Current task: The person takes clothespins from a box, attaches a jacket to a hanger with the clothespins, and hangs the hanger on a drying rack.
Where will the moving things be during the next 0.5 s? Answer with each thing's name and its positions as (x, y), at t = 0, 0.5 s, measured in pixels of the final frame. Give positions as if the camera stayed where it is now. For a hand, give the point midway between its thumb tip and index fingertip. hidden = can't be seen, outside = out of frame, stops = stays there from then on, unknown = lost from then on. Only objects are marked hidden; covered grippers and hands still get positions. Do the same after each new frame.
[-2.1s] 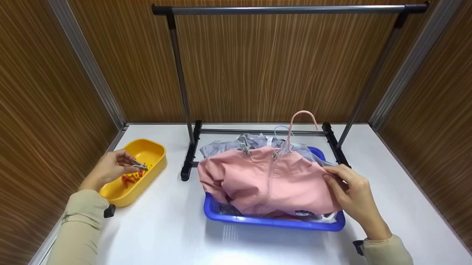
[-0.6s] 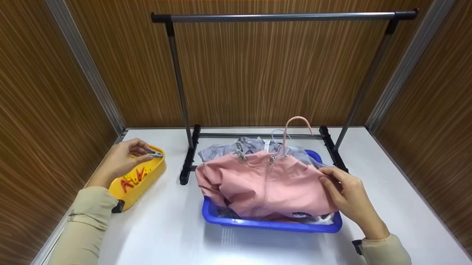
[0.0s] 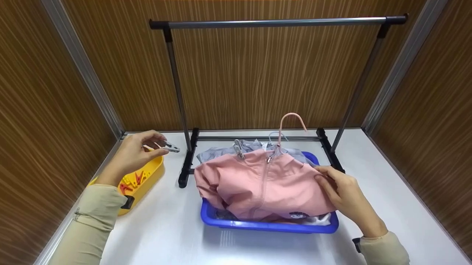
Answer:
gray clothespin: (170, 147) (186, 145)
left hand: (172, 146) (186, 144)

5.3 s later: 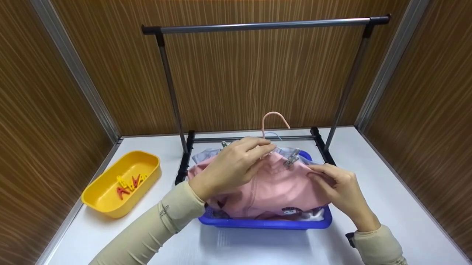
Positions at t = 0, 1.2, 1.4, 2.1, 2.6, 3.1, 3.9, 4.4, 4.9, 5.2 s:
pink zip jacket: (262, 185) (259, 185) (259, 185) (260, 185) (260, 185) (259, 183) (260, 177) (259, 172) (259, 166) (258, 168)
pink hanger: (263, 131) (264, 134) (264, 134) (263, 135) (263, 135) (263, 132) (255, 117) (249, 104) (244, 92) (244, 91)
gray clothespin: (292, 158) (292, 158) (292, 158) (292, 158) (292, 158) (291, 156) (286, 137) (282, 124) (279, 112) (280, 111)
gray clothespin: (225, 145) (225, 145) (225, 145) (225, 145) (225, 145) (222, 150) (215, 137) (210, 128) (206, 120) (206, 123)
left hand: (275, 152) (216, 137) (220, 142) (227, 161) (225, 165) (224, 162) (218, 149) (214, 140) (212, 133) (211, 133)
right hand: (312, 171) (312, 171) (313, 172) (312, 171) (312, 170) (312, 169) (318, 159) (327, 152) (331, 152) (331, 163)

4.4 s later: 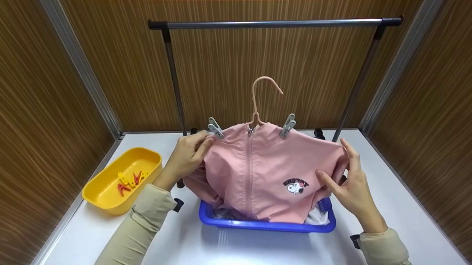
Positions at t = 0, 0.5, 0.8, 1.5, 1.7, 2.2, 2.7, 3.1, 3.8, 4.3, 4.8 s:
pink zip jacket: (263, 174) (262, 168) (261, 170) (257, 174) (255, 175) (253, 177) (252, 180) (250, 184) (244, 194) (241, 197) (235, 197)
pink hanger: (254, 104) (250, 92) (250, 91) (250, 90) (250, 88) (251, 88) (251, 89) (252, 90) (249, 97) stops
gray clothespin: (288, 125) (285, 113) (286, 112) (285, 110) (285, 110) (286, 109) (286, 109) (286, 111) (284, 116) stops
gray clothespin: (215, 128) (212, 119) (212, 120) (212, 117) (213, 117) (213, 116) (213, 116) (213, 116) (212, 121) (211, 123) (209, 123)
right hand: (333, 155) (337, 155) (336, 166) (322, 202) (318, 212) (310, 231) (304, 244) (296, 258) outside outside outside

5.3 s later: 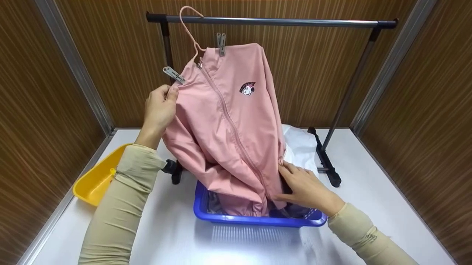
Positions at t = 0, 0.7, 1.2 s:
right hand: (278, 178) (285, 197) (276, 163)

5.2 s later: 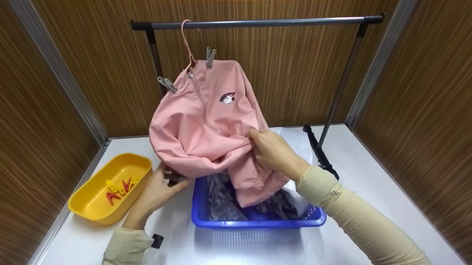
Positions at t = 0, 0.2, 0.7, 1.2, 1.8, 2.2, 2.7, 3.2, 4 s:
pink zip jacket: hidden (214, 126) (215, 121) (211, 115) (212, 115) (213, 114) (212, 114) (214, 113) (215, 110)

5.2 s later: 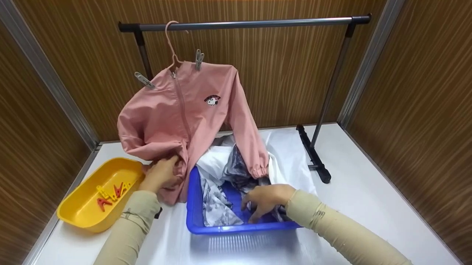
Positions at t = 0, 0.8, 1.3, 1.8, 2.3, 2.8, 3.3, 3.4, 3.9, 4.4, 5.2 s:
white and gray patterned shirt: (243, 175) (243, 175) (243, 175) (243, 175) (243, 175) (256, 173) (256, 174) (256, 175) (254, 176) (255, 174) (251, 176)

